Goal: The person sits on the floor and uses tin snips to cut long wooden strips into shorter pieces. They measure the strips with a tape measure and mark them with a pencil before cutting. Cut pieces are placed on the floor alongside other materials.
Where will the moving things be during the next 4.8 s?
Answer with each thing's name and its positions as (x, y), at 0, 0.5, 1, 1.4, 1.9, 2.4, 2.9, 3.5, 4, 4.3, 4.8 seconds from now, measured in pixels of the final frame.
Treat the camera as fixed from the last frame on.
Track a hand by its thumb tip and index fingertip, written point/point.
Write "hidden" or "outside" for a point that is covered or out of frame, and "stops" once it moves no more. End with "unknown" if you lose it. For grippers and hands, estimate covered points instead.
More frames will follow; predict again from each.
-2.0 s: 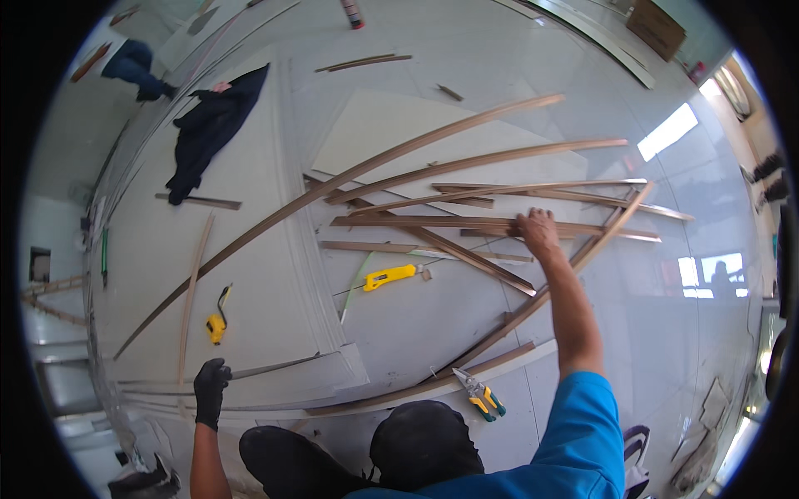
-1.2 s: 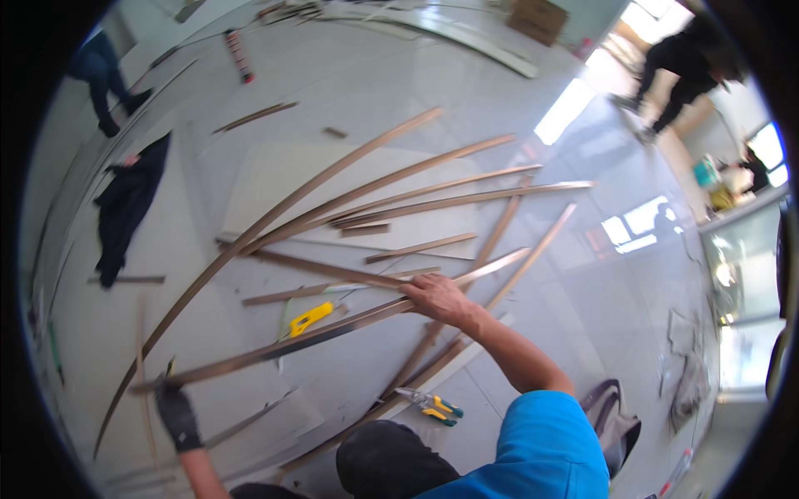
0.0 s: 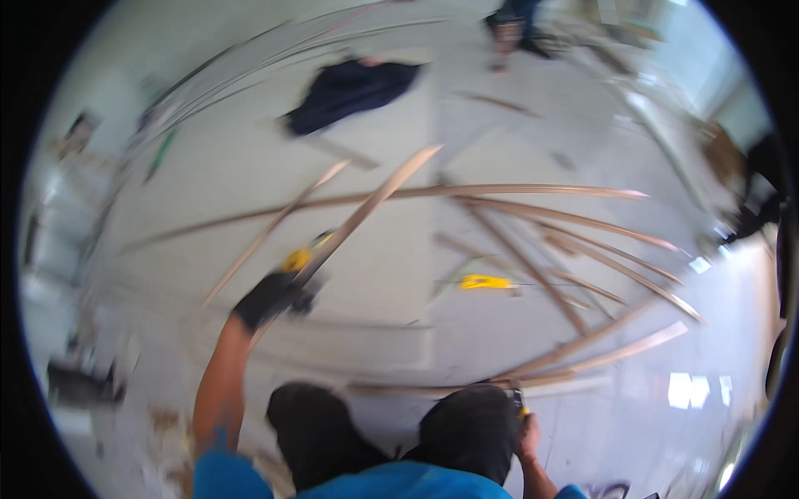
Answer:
long copper-brown trim strip: (335, 241) (477, 249) (358, 290) (365, 302) (327, 326) (324, 324) (350, 332) (362, 328) (359, 327) stops
yellow and green tin snips: (519, 405) (444, 264) (383, 306) (418, 318) (497, 305) (467, 300) (500, 358) (496, 351) stops
left hand: (309, 291)/(314, 289) (396, 328)/(394, 304) (338, 346)/(343, 332) (339, 331)/(341, 314) (321, 334)/(318, 323) (389, 327)/(394, 301) (434, 329)/(440, 303) (450, 327)/(442, 310) stops
right hand: (513, 419)/(523, 421) (426, 290)/(424, 292) (374, 346)/(381, 306) (421, 339)/(398, 295) (479, 318)/(471, 272) (451, 315)/(448, 288) (483, 372)/(499, 348) (481, 366)/(495, 341) (478, 366)/(492, 341) stops

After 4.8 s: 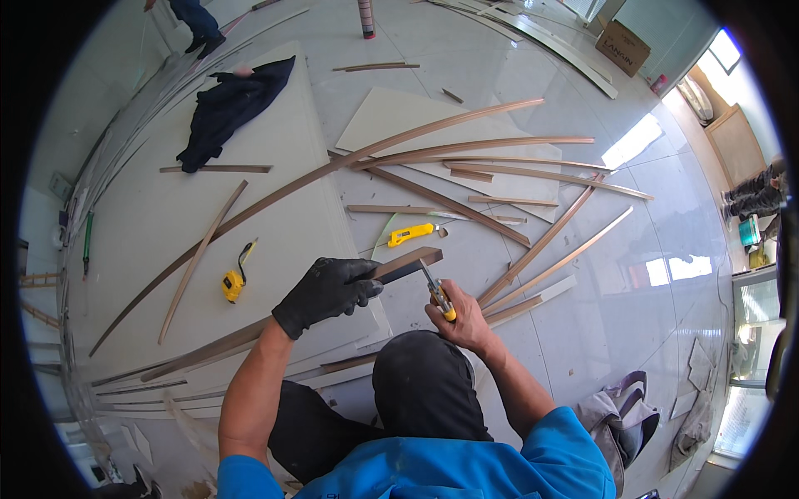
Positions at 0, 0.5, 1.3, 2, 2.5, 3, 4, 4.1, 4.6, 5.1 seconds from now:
long copper-brown trim strip: (295, 312) (293, 309) (291, 310) (303, 303) (325, 298) (330, 281) (297, 304) (256, 290) (253, 250) (277, 243)
yellow and green tin snips: (439, 294) (438, 295) (434, 285) (434, 282) (434, 289) (492, 290) (472, 252) (495, 247) (403, 260) (383, 278)
left hand: (381, 286)/(376, 272) (377, 286)/(374, 268) (378, 278)/(378, 271) (375, 279)/(375, 277) (377, 281)/(375, 279) (377, 260)/(370, 252) (375, 298)/(356, 269) (341, 288)/(326, 261) (317, 260)/(321, 258) (309, 271)/(292, 256)
right hand: (428, 310)/(435, 288) (425, 309)/(435, 290) (421, 296)/(433, 286) (427, 299)/(438, 278) (432, 316)/(434, 297) (479, 304)/(473, 299) (478, 276)/(430, 234) (481, 265)/(448, 234) (393, 286)/(380, 270) (379, 309)/(364, 299)

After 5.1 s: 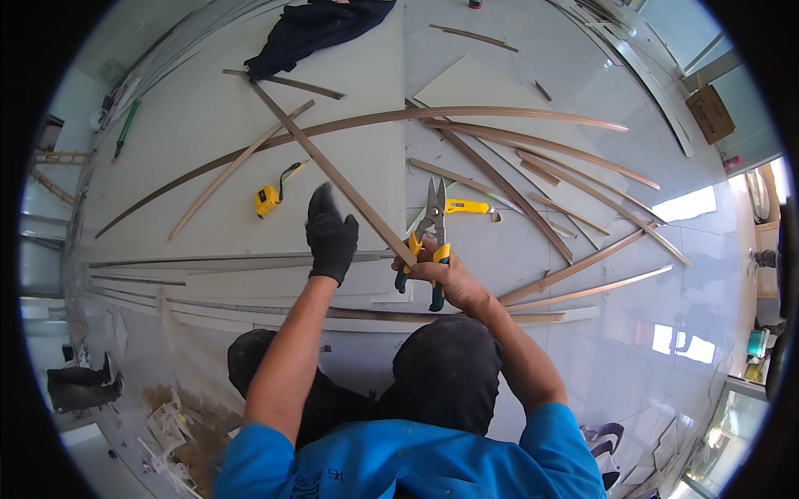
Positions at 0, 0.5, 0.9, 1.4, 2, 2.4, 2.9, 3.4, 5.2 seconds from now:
long copper-brown trim strip: (331, 171) (337, 142) (424, 101) (436, 90) (441, 89) (443, 88) (445, 88) (446, 88) (371, 76)
yellow and green tin snips: (429, 241) (457, 278) (461, 274) (463, 264) (465, 263) (465, 264) (469, 265) (472, 267) (540, 227)
left hand: (352, 210)/(339, 190) (369, 177)/(372, 180) (438, 130)/(438, 136) (453, 121)/(453, 125) (460, 120)/(452, 130) (463, 122)/(455, 130) (466, 125)/(459, 132) (466, 123)/(463, 127) (422, 149)/(418, 134)
right hand: (416, 271)/(402, 256) (458, 303)/(456, 286) (464, 303)/(461, 287) (466, 296)/(462, 280) (469, 293)/(464, 276) (470, 294)/(468, 280) (474, 292)/(475, 279) (473, 292)/(480, 279) (516, 235)/(511, 217)

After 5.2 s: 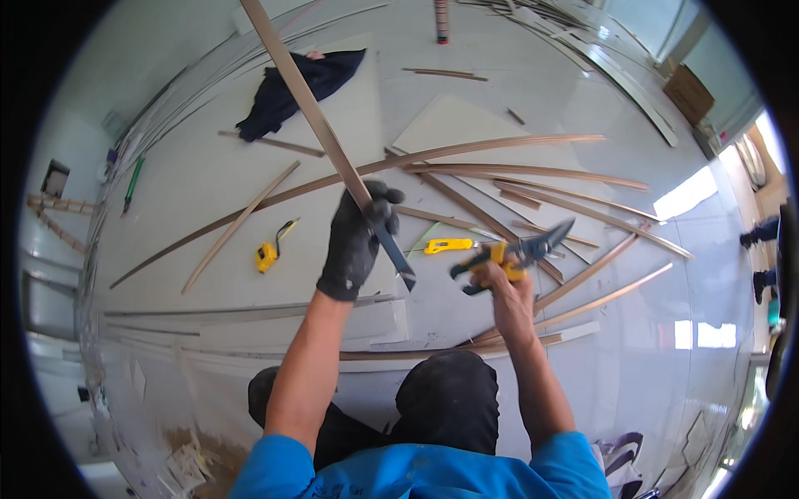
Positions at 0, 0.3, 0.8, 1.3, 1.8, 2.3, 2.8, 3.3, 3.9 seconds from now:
long copper-brown trim strip: (330, 143) (410, 135) (377, 123) (250, 165) (313, 239) (314, 255) stops
yellow and green tin snips: (509, 256) (505, 227) (489, 227) (524, 252) (457, 278) (464, 276) stops
left hand: (380, 203)/(379, 189) (424, 246)/(419, 235) (404, 251)/(393, 241) (295, 185)/(297, 160) (380, 232)/(369, 201) (391, 247)/(379, 216) stops
right hand: (486, 267)/(481, 251) (469, 237)/(460, 214) (454, 275)/(438, 218) (497, 293)/(493, 240) (444, 302)/(450, 269) (445, 292)/(451, 274) stops

